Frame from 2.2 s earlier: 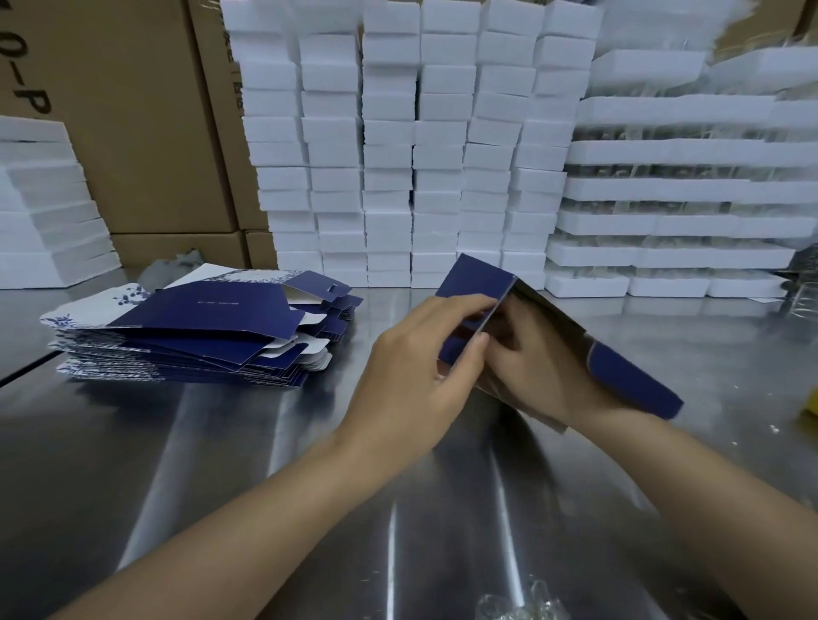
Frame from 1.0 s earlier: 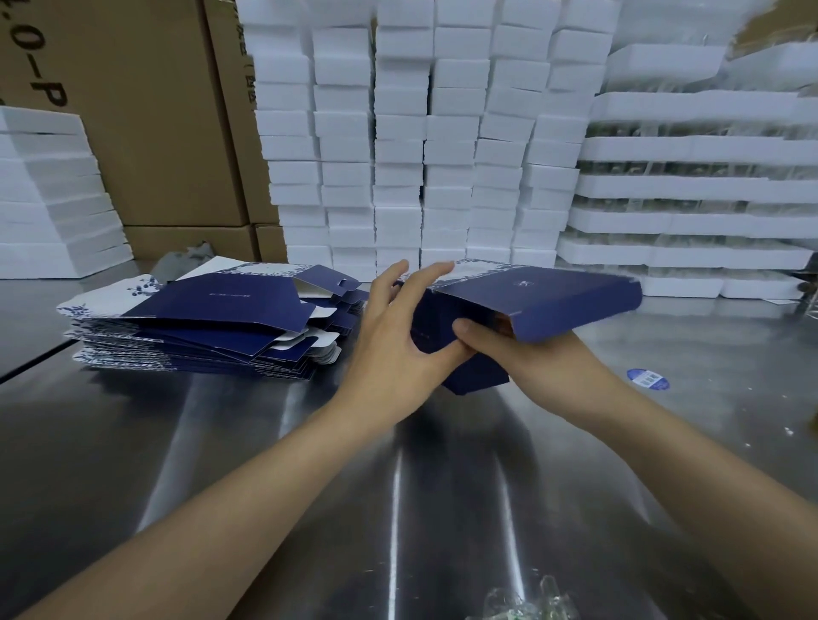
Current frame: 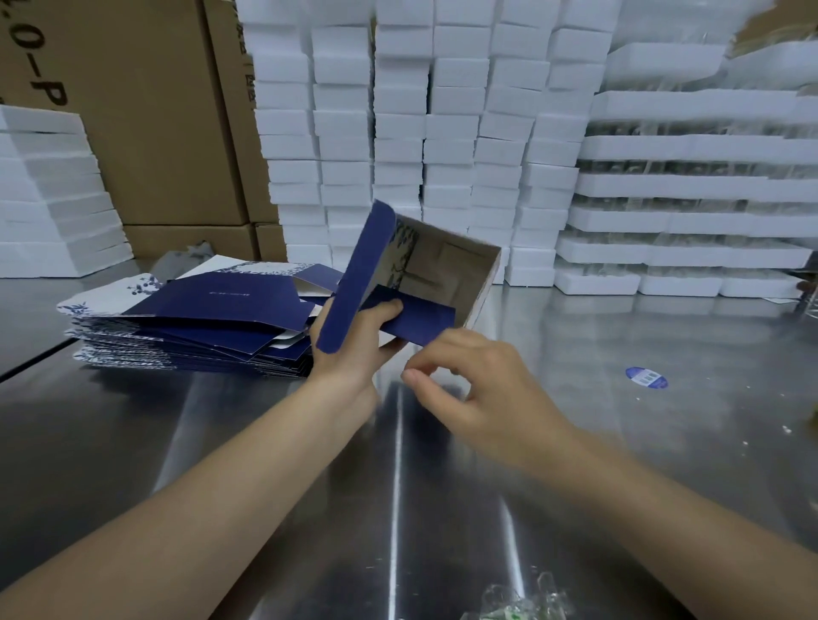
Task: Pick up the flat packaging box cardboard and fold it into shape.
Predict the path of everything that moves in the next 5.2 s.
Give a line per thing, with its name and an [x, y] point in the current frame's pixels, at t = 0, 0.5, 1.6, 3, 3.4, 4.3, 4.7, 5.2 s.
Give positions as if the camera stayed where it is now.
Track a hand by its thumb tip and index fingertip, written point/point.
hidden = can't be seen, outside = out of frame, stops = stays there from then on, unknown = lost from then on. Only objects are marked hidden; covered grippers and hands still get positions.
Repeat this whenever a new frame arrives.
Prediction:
navy and white floral packaging box: [415, 275] [420, 285] [448, 250] [430, 292] [476, 291] [491, 270] [486, 265] [491, 255]
left hand: [397, 308]/[386, 303] [403, 307]/[400, 302] [418, 305]/[470, 333] unknown
right hand: [411, 368]/[408, 379] [395, 384]/[410, 415] [450, 317]/[443, 351] [508, 261]/[507, 232] [514, 300]/[519, 301] [455, 321]/[450, 355] [450, 324]/[448, 360] [470, 309]/[458, 357]

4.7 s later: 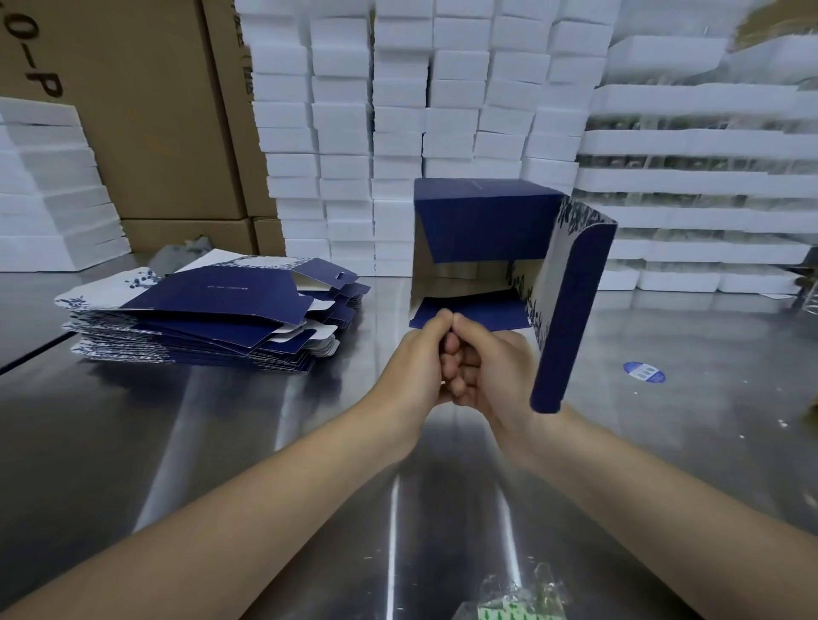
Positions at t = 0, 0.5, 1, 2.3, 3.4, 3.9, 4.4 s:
navy and white floral packaging box: [486, 258] [490, 248] [474, 240] [444, 297] [442, 332] stops
left hand: [451, 312]/[453, 363] [437, 306]/[476, 343] [424, 305]/[465, 311] [428, 285]/[425, 282] [410, 277]/[422, 270] [446, 312]/[443, 300] [436, 307]/[436, 295]
right hand: [450, 317]/[447, 353] [469, 303]/[457, 350] [487, 300]/[482, 339] [463, 329]/[508, 245] [480, 293]/[461, 280] [468, 309]/[456, 300] [465, 306]/[462, 298]

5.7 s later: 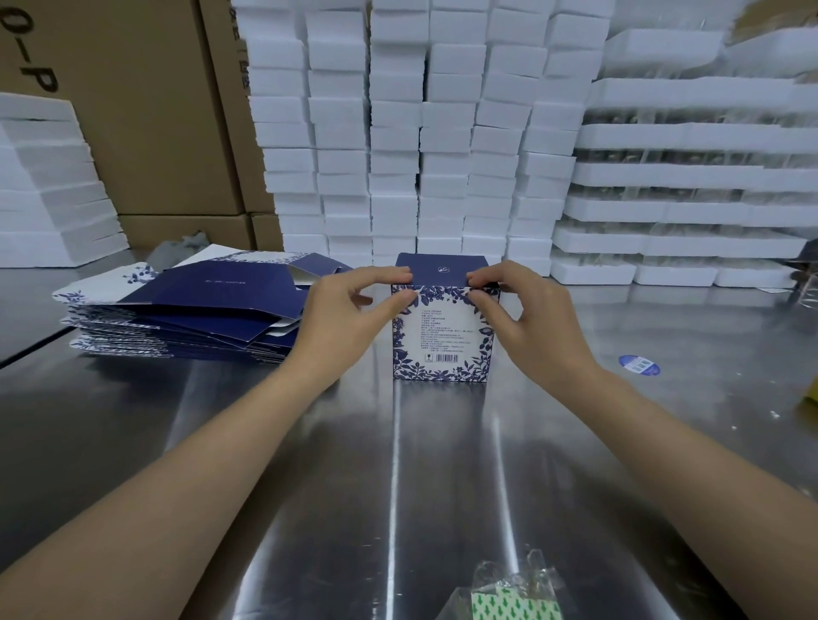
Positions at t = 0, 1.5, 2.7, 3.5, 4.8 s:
left hand: [408, 291]/[410, 276] [421, 313]/[418, 278] [420, 308]/[421, 310] [402, 299]/[410, 294] [397, 288]/[424, 244]
right hand: [476, 294]/[471, 283] [465, 319]/[473, 280] [475, 312]/[472, 316] [492, 305]/[487, 297] [438, 359]/[426, 290]

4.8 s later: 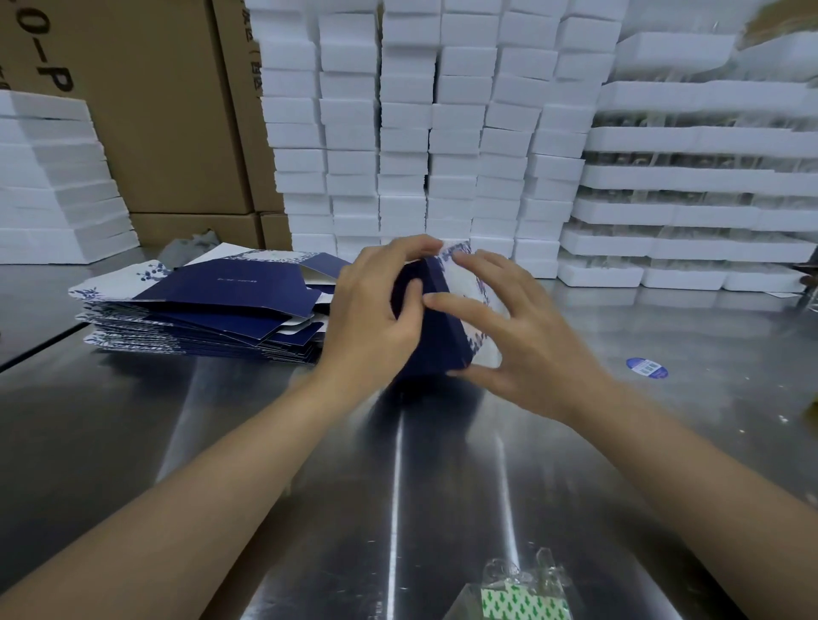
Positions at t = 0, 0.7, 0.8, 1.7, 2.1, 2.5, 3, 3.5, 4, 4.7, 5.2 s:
navy and white floral packaging box: [447, 313] [470, 322] [468, 320] [469, 310] [510, 299] [540, 278] [514, 280] [473, 280] [541, 276] [551, 261] [547, 256]
left hand: [408, 288]/[435, 245] [454, 309]/[459, 289] [451, 310]/[453, 287] [431, 324]/[436, 262] [457, 376]/[473, 328] [454, 379]/[471, 345] [453, 377]/[469, 338] [452, 378]/[470, 346] [455, 377]/[469, 371] stops
right hand: [447, 359]/[437, 291] [460, 319]/[499, 266] [461, 323]/[499, 270] [462, 325]/[499, 269] [513, 326]/[550, 266] [539, 302]/[591, 266] [523, 302]/[573, 249] [461, 267]/[496, 211] [536, 270]/[552, 245] [537, 258]/[566, 234] [530, 258]/[557, 220]

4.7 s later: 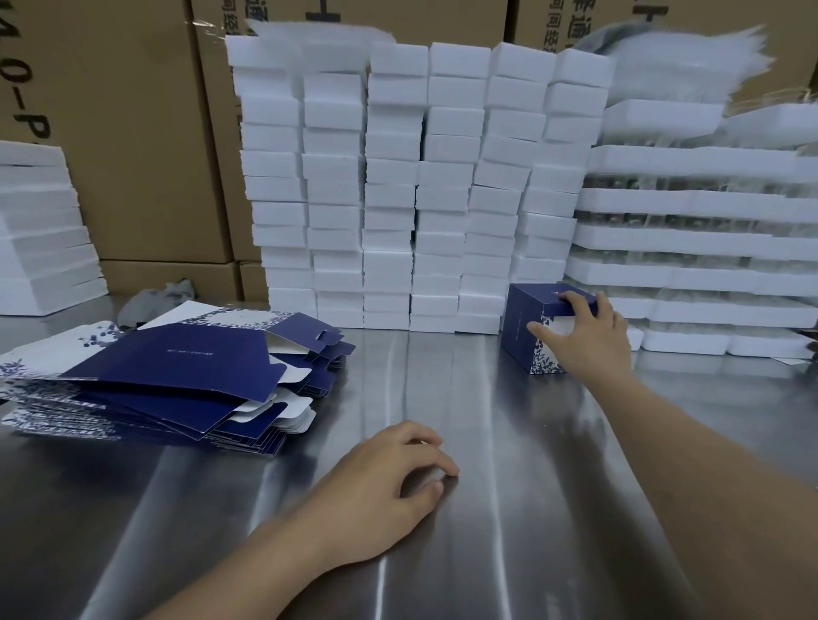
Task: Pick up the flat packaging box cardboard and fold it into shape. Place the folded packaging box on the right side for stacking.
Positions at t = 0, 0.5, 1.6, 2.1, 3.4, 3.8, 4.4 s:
navy and white floral packaging box: [547, 329] [540, 316] [641, 389] stops
navy and white floral packaging box: [176, 355] [176, 355] [164, 355] [155, 357] [360, 353] [430, 353] [447, 375]
left hand: [438, 477]/[456, 468] [440, 477]/[460, 465] [278, 400]/[311, 359] [309, 348]/[342, 304] [350, 275]/[321, 243] [410, 409]/[363, 243] [460, 485]/[453, 302]
right hand: [531, 324]/[561, 297] [523, 323]/[551, 282] [459, 395]/[457, 390] [461, 398]/[458, 396] [490, 364]/[487, 392] [590, 358]/[613, 381] [628, 294]/[566, 335]

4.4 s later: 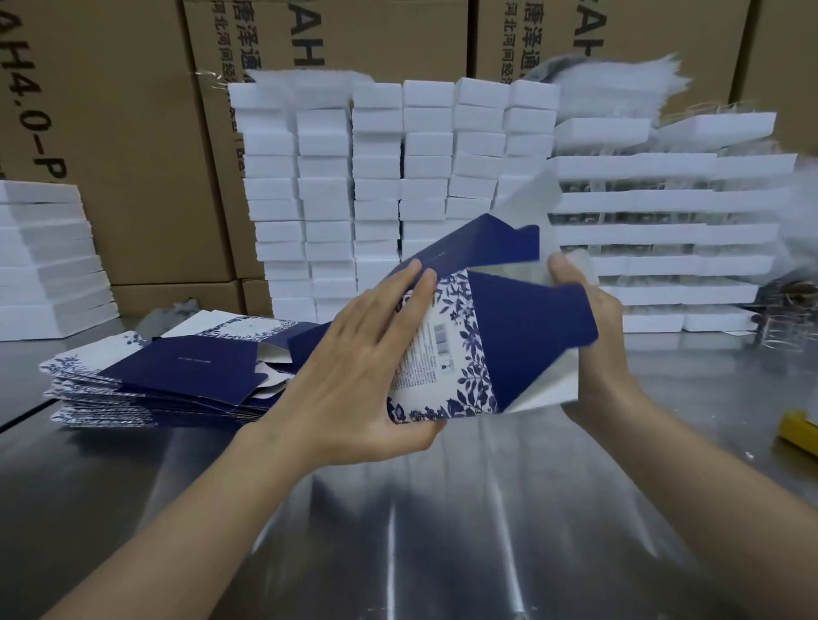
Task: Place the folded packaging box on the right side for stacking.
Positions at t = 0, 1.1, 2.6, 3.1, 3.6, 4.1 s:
navy and white floral packaging box: [428, 332] [430, 362] [404, 327] [415, 314] [422, 310] [416, 338]
left hand: [443, 415]/[428, 274] [392, 314]/[409, 324] [343, 286]/[393, 305] [344, 270]/[380, 286] [371, 335]/[370, 266] [414, 366]/[362, 248]
right hand: [549, 259]/[518, 300] [472, 329]/[495, 280] [469, 316]/[463, 283] [474, 301]/[445, 326] [447, 353]/[472, 260] [436, 356]/[487, 249]

